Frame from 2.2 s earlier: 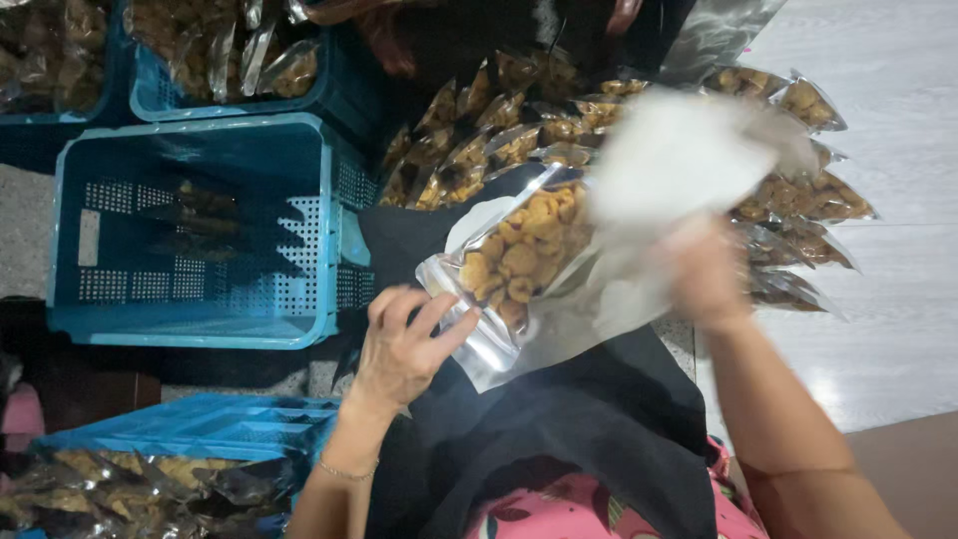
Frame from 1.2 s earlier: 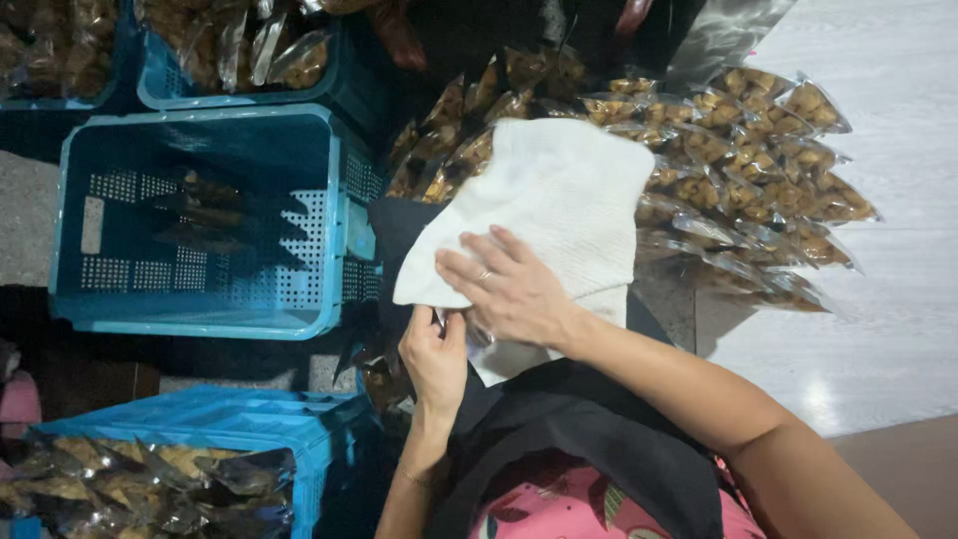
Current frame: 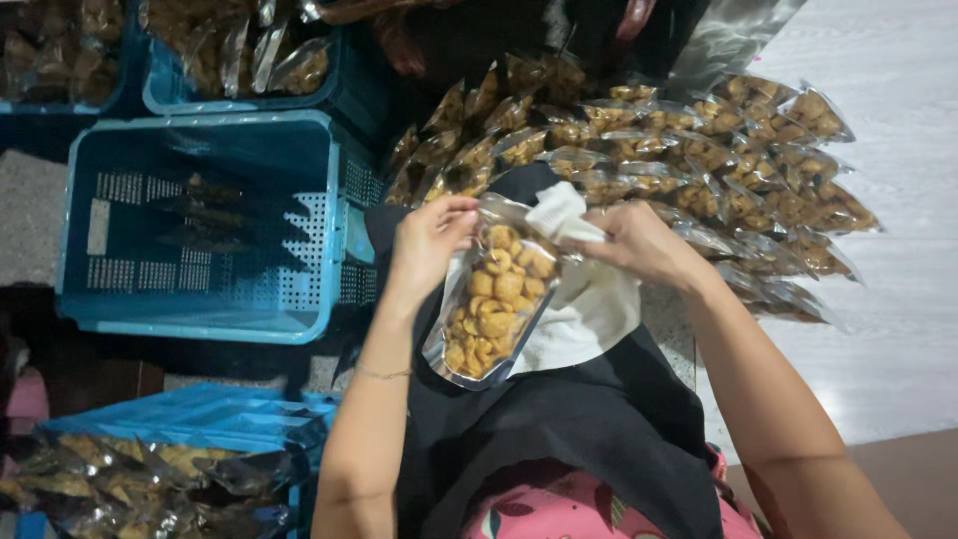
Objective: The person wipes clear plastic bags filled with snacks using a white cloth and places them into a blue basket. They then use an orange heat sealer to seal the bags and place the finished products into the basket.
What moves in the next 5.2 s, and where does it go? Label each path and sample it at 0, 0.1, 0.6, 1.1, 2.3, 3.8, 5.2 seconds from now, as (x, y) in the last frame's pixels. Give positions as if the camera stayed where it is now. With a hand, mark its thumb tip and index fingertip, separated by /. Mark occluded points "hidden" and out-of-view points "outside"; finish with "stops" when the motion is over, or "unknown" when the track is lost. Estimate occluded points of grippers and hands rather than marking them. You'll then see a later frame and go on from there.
white cloth: (581, 292) (580, 300) (567, 319) (572, 313) (563, 315) (572, 317) (515, 286)
clear and silver snack bag: (494, 296) (493, 298) (485, 284) (496, 289) (494, 294) (505, 286) (859, 159)
left hand: (474, 208)/(473, 196) (486, 211)/(487, 203) (495, 200)/(495, 191) (499, 201)/(501, 192) (543, 224)/(542, 184) (522, 211)/(526, 208) (186, 204)/(171, 190)
right hand: (572, 247)/(570, 240) (560, 266)/(555, 251) (568, 274)/(562, 265) (546, 233)/(548, 228) (552, 248)/(554, 207) (611, 287)/(604, 242) (861, 139)/(888, 105)

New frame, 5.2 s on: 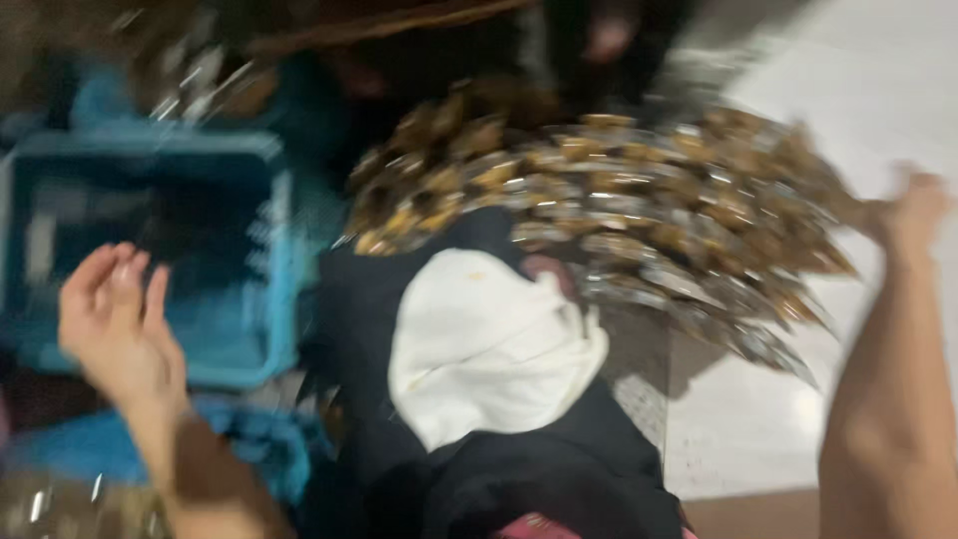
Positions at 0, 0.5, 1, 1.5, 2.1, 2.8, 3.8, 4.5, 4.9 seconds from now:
white cloth: (491, 347) (491, 347) (491, 347) (486, 344) (478, 310) (498, 311) (519, 353) (507, 314) (543, 318)
clear and silver snack bag: (853, 207) hidden hidden hidden (786, 286) stops
clear and silver snack bag: (169, 269) (169, 269) (148, 297) (26, 343) (488, 253) (436, 348) (459, 314) (477, 310) (464, 311)
left hand: (122, 275)/(105, 259) (85, 300)/(107, 305) (124, 287)/(125, 307) (49, 382)/(67, 351) (411, 340)/(408, 314) (402, 320)/(410, 306) (402, 336)/(411, 328) (417, 413)/(423, 392) (401, 395)/(407, 379)
right hand: (856, 181)/(886, 145) (585, 287)/(590, 293) (569, 274)/(581, 274) (605, 207)/(612, 185) (430, 398)/(419, 321) (435, 348)/(407, 310) (540, 242)/(535, 223) (431, 354)/(412, 332) (581, 187)/(571, 191)

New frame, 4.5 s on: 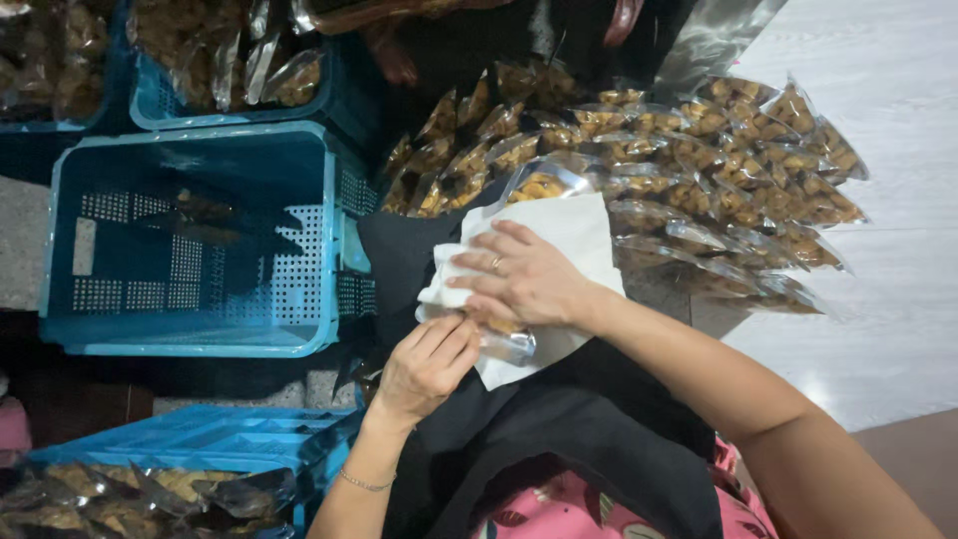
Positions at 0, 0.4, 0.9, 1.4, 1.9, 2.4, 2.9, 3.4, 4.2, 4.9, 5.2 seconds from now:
white cloth: (546, 262) (583, 262) (562, 279) (556, 312) (558, 292) (557, 297) (583, 296) (624, 263) (613, 275) (578, 298) (571, 314)
clear and silver snack bag: (516, 262) (505, 263) (487, 282) (474, 251) (481, 301) (488, 295) (490, 285) (505, 311) (501, 296) (493, 303) (492, 301)
left hand: (467, 353)/(474, 332) (452, 336)/(459, 320) (445, 340)/(454, 318) (406, 281)/(395, 253) (483, 220)/(494, 202) (484, 218)/(480, 198) (480, 204)/(474, 187) (618, 199)/(617, 190) (510, 202)/(485, 195) (514, 240)/(509, 180) (497, 219)/(495, 214)
right hand: (478, 299)/(461, 278) (609, 146)/(598, 153) (497, 242)/(497, 230) (552, 206)/(550, 219) (549, 234)/(542, 221) (504, 217)/(505, 207) (652, 270)/(639, 259) (715, 206)/(714, 176) (665, 168)/(664, 153) (538, 247)/(525, 215) (517, 233)/(518, 216)

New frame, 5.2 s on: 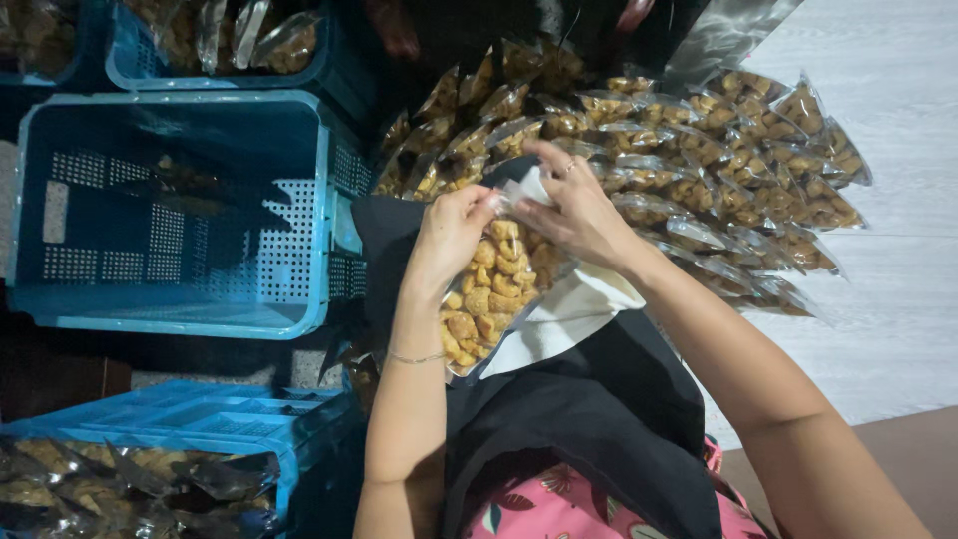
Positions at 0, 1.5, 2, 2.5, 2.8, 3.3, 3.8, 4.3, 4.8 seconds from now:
white cloth: (569, 299) (599, 285) (573, 298) (524, 296) stops
clear and silver snack bag: (491, 284) (506, 278) (499, 274) (681, 164) (735, 277) (742, 271) hidden hidden hidden
clear and silver snack bag: (181, 183) (181, 183) (181, 183) (181, 183) (181, 183) (181, 183) (181, 183) (2, 244) (9, 261)
left hand: (497, 200)/(494, 195) (517, 193)/(514, 192) (501, 187)/(498, 183) (632, 133)/(670, 107) (686, 256)/(721, 237) (447, 162)/(444, 123) (70, 279)/(112, 281) (94, 238)/(91, 268) (129, 283)/(143, 277)
right hand: (517, 214)/(519, 197) (619, 228)/(605, 232) (627, 283)/(623, 259) (756, 151)/(745, 121) (792, 288)/(776, 260) (711, 286)/(704, 260) (482, 213)/(472, 211) (211, 270)/(207, 254) (250, 216)/(244, 211)

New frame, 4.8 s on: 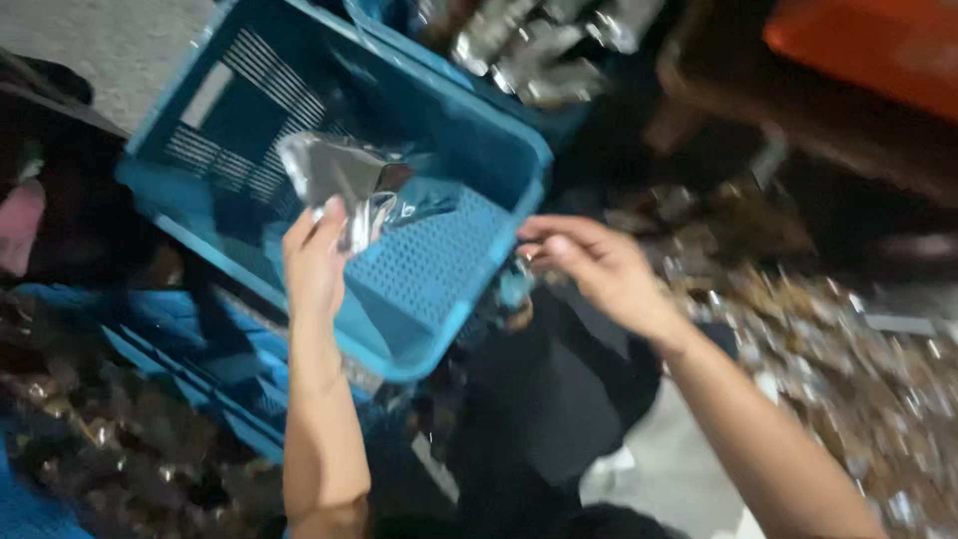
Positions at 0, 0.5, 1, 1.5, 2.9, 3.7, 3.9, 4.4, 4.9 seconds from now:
white cloth: (681, 457) (653, 424) (792, 452) (824, 462) (775, 425) (708, 449) (728, 432) (725, 397) (785, 429)
clear and silver snack bag: (352, 187) (634, 355) (626, 357) (683, 388) (583, 347) (632, 366) (649, 368) (628, 462) (635, 402)
left hand: (332, 207)/(343, 205) (561, 389)/(575, 389) (575, 372)/(590, 371) (652, 421)/(647, 427) (625, 418)/(635, 398) (632, 407)/(641, 406) (646, 438)/(650, 425) (656, 505)/(671, 490) (642, 488)/(665, 476)
right hand: (559, 245)/(536, 226) (762, 401)/(743, 417) (944, 449)/(901, 397) outside/(951, 422) (698, 489)/(703, 475) (764, 379)/(763, 348) (858, 388)/(826, 362) (687, 446)/(675, 405) (831, 441)/(798, 426)

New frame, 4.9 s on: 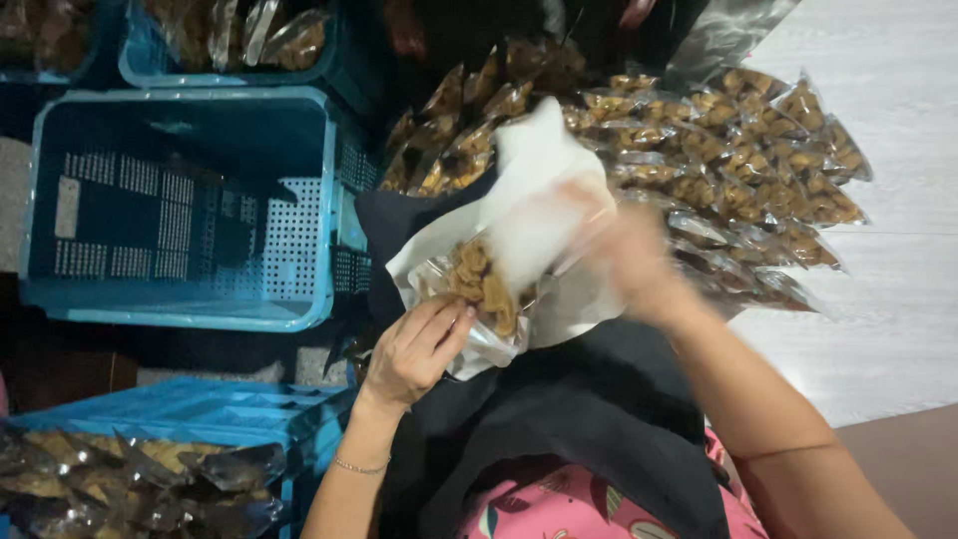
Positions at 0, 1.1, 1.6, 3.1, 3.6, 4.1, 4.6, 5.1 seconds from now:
white cloth: (539, 232) (574, 273) (539, 306) (556, 306) (553, 304) (547, 304) (556, 300) (564, 305)
clear and silver snack bag: (479, 284) (466, 277) (492, 268) (522, 268) (501, 292) (496, 289) (504, 289) (507, 290)
left hand: (453, 339)/(462, 319) (435, 185)/(451, 181) (509, 191)/(503, 185) (579, 205)/(556, 193) (542, 214)/(539, 200) (509, 198)/(508, 194) (516, 190)/(513, 193) (517, 196)/(514, 197)
right hand: (586, 223)/(564, 226) (653, 193)/(622, 194) (572, 264)/(571, 254) (585, 217)/(582, 195) (574, 246)/(570, 212) (543, 226)/(543, 199) (556, 239)/(549, 229) (608, 274)/(601, 236)

